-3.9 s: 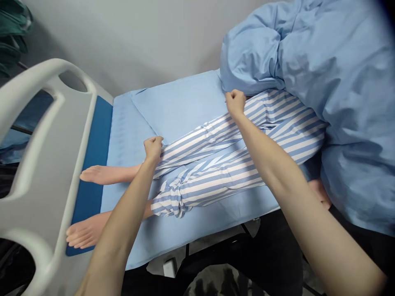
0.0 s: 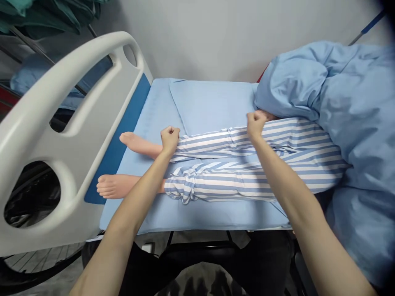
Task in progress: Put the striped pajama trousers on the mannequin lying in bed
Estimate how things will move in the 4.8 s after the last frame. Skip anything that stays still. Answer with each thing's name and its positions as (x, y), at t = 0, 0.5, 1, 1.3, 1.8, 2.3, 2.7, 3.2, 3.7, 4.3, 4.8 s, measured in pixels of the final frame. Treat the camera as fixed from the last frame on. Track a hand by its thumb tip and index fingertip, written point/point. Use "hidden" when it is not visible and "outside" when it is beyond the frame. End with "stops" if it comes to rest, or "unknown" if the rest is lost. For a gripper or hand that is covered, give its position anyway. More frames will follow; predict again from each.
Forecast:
left hand: (178, 132)/(176, 137) (177, 133)/(173, 139) (188, 134)/(185, 138) (196, 132)/(193, 137) (215, 128)/(211, 133) (237, 124)/(233, 127) (244, 118)/(239, 121) (248, 118)/(243, 121) (245, 119)/(240, 121) (189, 164)/(181, 171) (185, 170)/(180, 177)
right hand: (248, 113)/(253, 120) (187, 127)/(194, 133) (207, 116)/(215, 123) (212, 126)/(219, 131) (237, 109)/(242, 118) (247, 107)/(252, 115) (257, 111)/(258, 119) (257, 112)/(260, 117) (264, 114)/(263, 123) (250, 132)/(255, 138) (193, 162)/(200, 173)

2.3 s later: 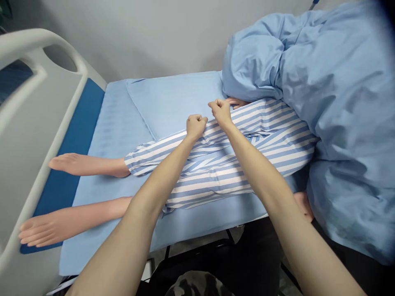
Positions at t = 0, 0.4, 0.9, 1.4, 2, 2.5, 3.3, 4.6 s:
left hand: (203, 117)/(198, 122) (210, 109)/(204, 113) (215, 108)/(210, 113) (211, 110)/(206, 113) (151, 176)/(142, 186) (150, 182)/(144, 193) unknown
right hand: (208, 96)/(215, 105) (222, 99)/(225, 107) (222, 99)/(226, 105) (230, 100)/(231, 110) (216, 124)/(222, 130) (147, 175)/(161, 184) (173, 165)/(179, 174) (227, 145)/(235, 156)

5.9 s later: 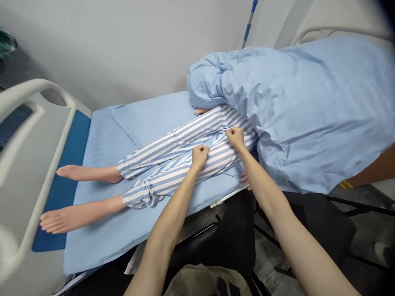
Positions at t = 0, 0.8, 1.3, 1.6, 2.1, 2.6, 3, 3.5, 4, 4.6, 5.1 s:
left hand: (206, 148)/(204, 153) (131, 181)/(127, 189) (129, 183)/(125, 191) (128, 170)/(127, 177) (141, 171)/(138, 179) (163, 157)/(161, 165) (175, 159)/(172, 167) (189, 150)/(185, 156) (201, 149)/(198, 154) (210, 143)/(207, 147) (223, 146)/(221, 149)
right hand: (228, 131)/(233, 135) (223, 132)/(229, 137) (126, 180)/(139, 183) (137, 167)/(144, 176) (157, 153)/(166, 163) (179, 150)/(183, 160) (187, 140)/(192, 150) (205, 135)/(211, 144) (217, 124)/(222, 133) (227, 123)/(230, 133) (228, 124)/(231, 133)

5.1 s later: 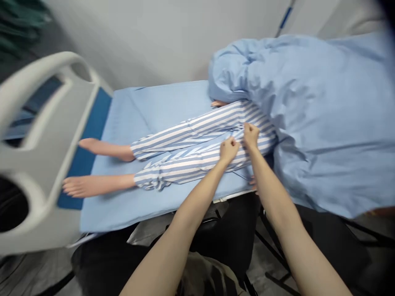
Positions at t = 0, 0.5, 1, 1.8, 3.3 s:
left hand: (237, 145)/(234, 147) (150, 162)/(144, 167) (142, 168)/(137, 174) (158, 154)/(154, 160) (217, 135)/(214, 139)
right hand: (245, 122)/(248, 132) (246, 127)/(246, 135) (176, 141)/(188, 150) (161, 154)/(167, 161) (227, 129)/(230, 139)

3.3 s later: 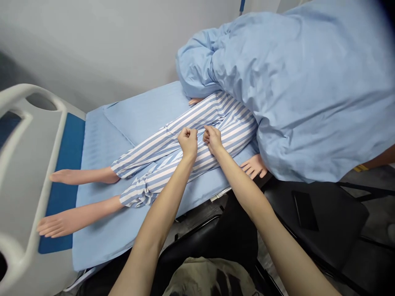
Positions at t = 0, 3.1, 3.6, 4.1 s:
right hand: (204, 126)/(210, 135) (105, 167)/(108, 161) (117, 179)/(118, 170) (120, 184)/(117, 170)

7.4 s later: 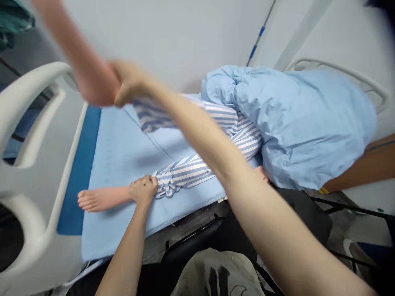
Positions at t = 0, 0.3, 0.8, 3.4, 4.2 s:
mannequin's right leg in striped pajamas: (170, 113) (170, 141) (173, 145) (170, 148) (170, 148)
left hand: (151, 178)/(152, 181) (151, 179)/(152, 183) (151, 179)/(151, 182) (154, 185)/(154, 178) (140, 205)/(142, 201)
right hand: (122, 113)/(108, 95) (133, 160)/(129, 154) (135, 159)/(134, 158) (135, 190)/(140, 184) (135, 199)/(133, 185)

